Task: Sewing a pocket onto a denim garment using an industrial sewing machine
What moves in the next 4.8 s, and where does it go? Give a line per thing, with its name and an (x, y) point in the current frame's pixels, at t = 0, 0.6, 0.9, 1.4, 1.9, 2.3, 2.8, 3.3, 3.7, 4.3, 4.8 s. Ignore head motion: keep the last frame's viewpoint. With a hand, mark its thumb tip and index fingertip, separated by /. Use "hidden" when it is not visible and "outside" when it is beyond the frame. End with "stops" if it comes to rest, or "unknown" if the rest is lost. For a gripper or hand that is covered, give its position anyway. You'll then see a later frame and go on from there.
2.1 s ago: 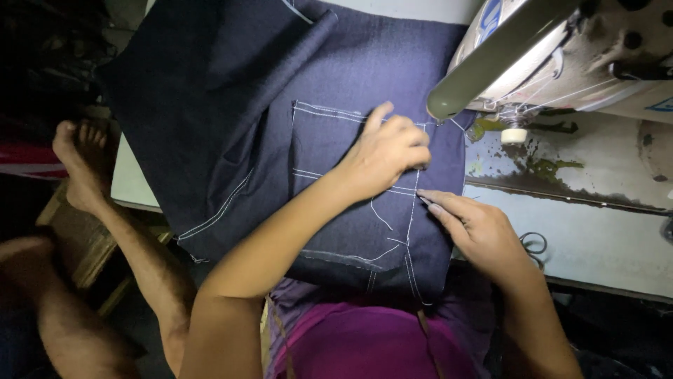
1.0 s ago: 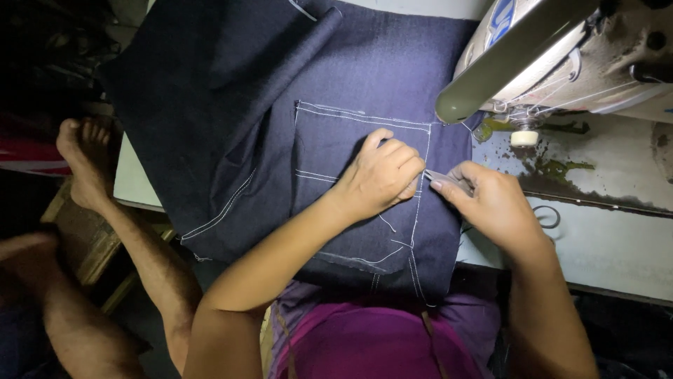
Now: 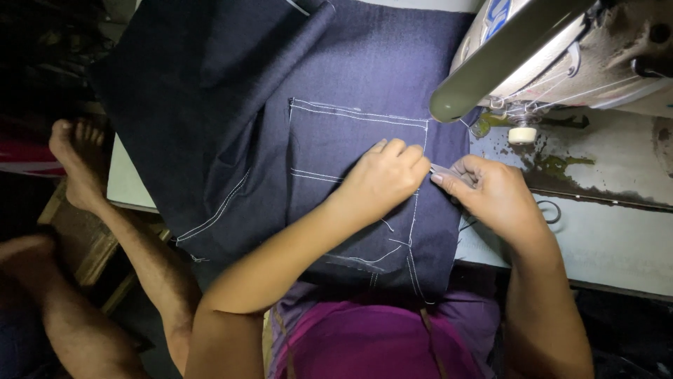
dark blue denim garment with pocket: (292, 167) (292, 167) (292, 167) (292, 167) (292, 167) (292, 167) (292, 167) (295, 149) (312, 84) stops
metal scissors: (484, 192) (484, 193) (493, 209) (488, 198) (487, 199) (492, 188) (480, 197) (580, 175) (581, 194) stops
left hand: (413, 166)/(415, 168) (415, 168)/(415, 169) (397, 187)/(423, 168) (403, 206)/(411, 197) (406, 203)/(407, 200) (412, 184)/(418, 176) (412, 168)/(414, 173) (414, 138)/(432, 110) (437, 75)/(448, 52) (426, 179)/(422, 172) (394, 182)/(397, 172)
right hand: (442, 181)/(452, 184) (430, 178)/(445, 180) (447, 195)/(465, 213) (440, 187)/(454, 185) (438, 188)/(454, 184) (451, 165)/(457, 167) (435, 183)/(446, 184) (550, 136)/(559, 160) (504, 153)/(490, 144) (455, 156)/(437, 151) (432, 164)/(423, 159)

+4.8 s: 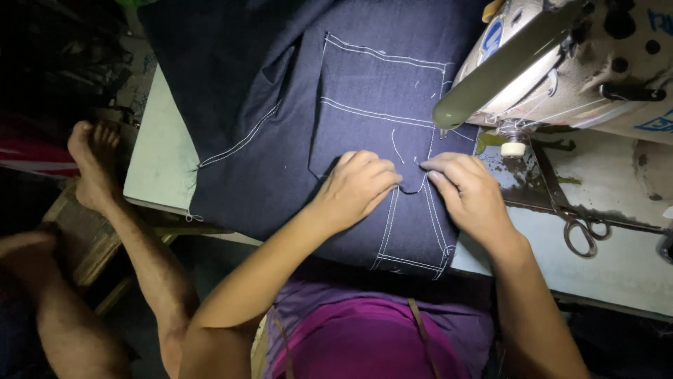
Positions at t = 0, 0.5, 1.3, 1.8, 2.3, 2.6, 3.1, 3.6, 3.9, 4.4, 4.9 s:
left hand: (395, 189)/(399, 180) (408, 197)/(405, 171) (427, 152)/(422, 153) (391, 187)/(421, 178) (416, 199)/(414, 173) (414, 171)/(410, 169) (420, 147)/(405, 155) (400, 187)/(402, 178) (404, 196)/(405, 173) (403, 189)/(404, 179) (404, 182)/(406, 183)
right hand: (431, 173)/(423, 168) (418, 182)/(422, 166) (410, 202)/(422, 198) (452, 187)/(434, 177) (423, 169)/(425, 166) (431, 176)/(429, 160) (421, 170)/(427, 168) (431, 173)/(427, 168) (423, 180)/(423, 171) (425, 180)/(423, 173) (441, 174)/(433, 169)

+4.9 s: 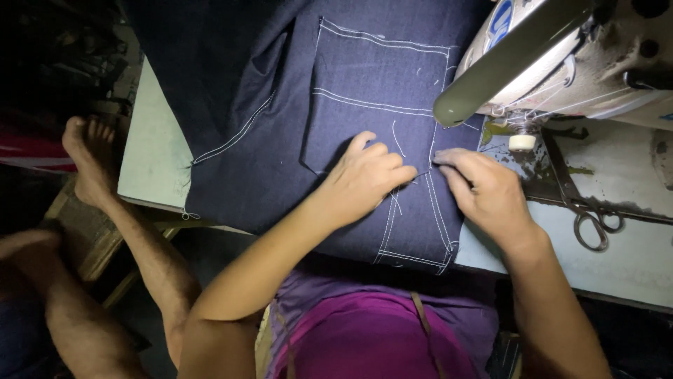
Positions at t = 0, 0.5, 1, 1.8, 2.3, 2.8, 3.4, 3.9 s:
left hand: (404, 177)/(406, 178) (410, 185)/(420, 165) (411, 177)/(423, 162) (418, 181)/(426, 171) (408, 181)/(420, 177) (416, 184)/(420, 179) stops
right hand: (443, 168)/(435, 163) (479, 158)/(463, 163) (471, 130)/(463, 128) (447, 167)/(447, 161) (524, 142)/(536, 165) (438, 175)/(454, 174) (446, 161)/(460, 156) (539, 175)/(584, 154)

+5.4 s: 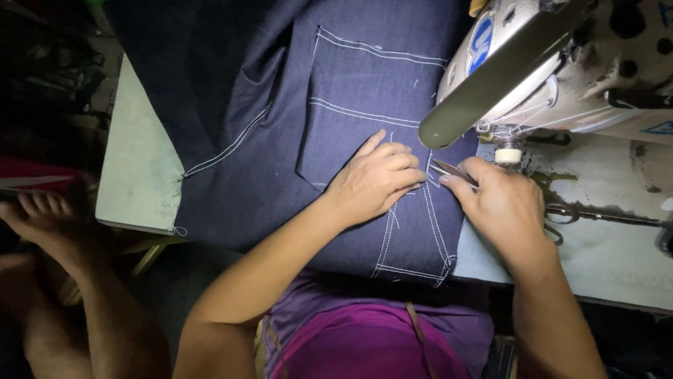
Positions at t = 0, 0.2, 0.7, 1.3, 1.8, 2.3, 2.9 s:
metal scissors: (490, 193) (489, 192) (488, 192) (504, 178) (508, 203) (503, 195) (556, 192)
left hand: (415, 186)/(424, 178) (412, 186)/(424, 179) (410, 187)/(424, 179) (421, 180)/(423, 154) (432, 177)/(431, 178) (418, 159)/(416, 164) (413, 192)/(409, 186)
right hand: (444, 180)/(467, 182) (442, 181)/(469, 185) (440, 180)/(466, 184) (483, 161)/(483, 181) (469, 187)/(473, 198) (464, 165)/(474, 177) (427, 191)/(425, 183)

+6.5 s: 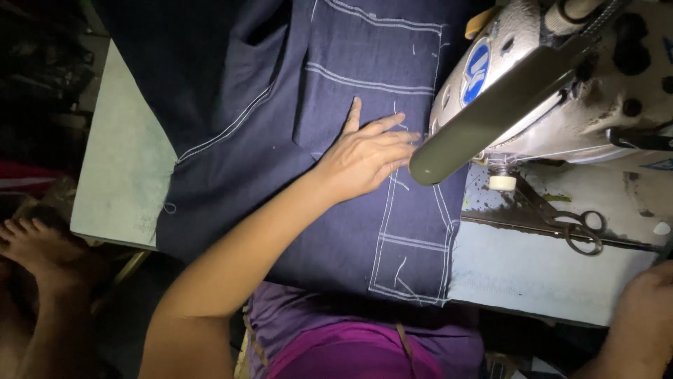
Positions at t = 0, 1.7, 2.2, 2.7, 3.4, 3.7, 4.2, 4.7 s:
dark blue denim garment with pocket: (307, 68) (303, 66) (302, 66) (298, 81) (277, 111) (270, 192) (282, 187) (274, 202)
left hand: (407, 161)/(414, 155) (405, 160)/(414, 154) (403, 159)/(412, 155) (288, 74)/(310, 54) (273, 118)/(269, 81) (263, 193)/(242, 152) (331, 178)/(351, 153) (323, 160)/(310, 114)

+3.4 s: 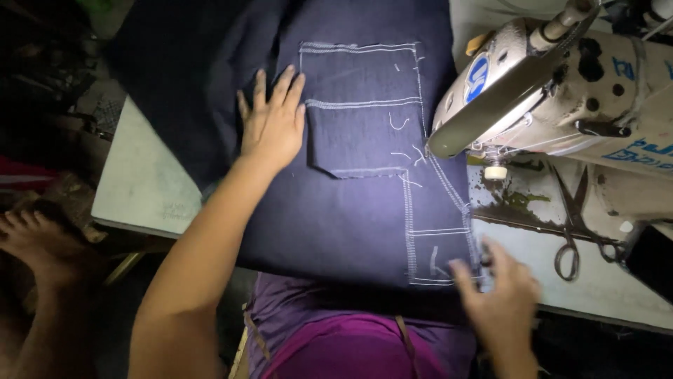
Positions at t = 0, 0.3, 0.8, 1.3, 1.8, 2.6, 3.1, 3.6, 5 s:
dark blue denim garment with pocket: (307, 104) (299, 174) (301, 177) (298, 186) (301, 177) (300, 178) (302, 177) (303, 177) (311, 169)
left hand: (303, 110)/(302, 78) (292, 175)/(276, 137) (356, 162)/(374, 142) (348, 148)/(337, 107) (421, 169)/(418, 158) (396, 178)/(417, 163) (411, 198)/(405, 181) (403, 191)/(405, 197) (410, 164)/(421, 156)
right hand: (463, 264)/(486, 238) (521, 232)/(517, 213) (512, 227)/(509, 212) (514, 215)/(512, 206) (438, 165)/(440, 164) (460, 163)/(459, 160) (427, 180)/(426, 176) (425, 180)/(428, 177) (461, 181)/(459, 166)

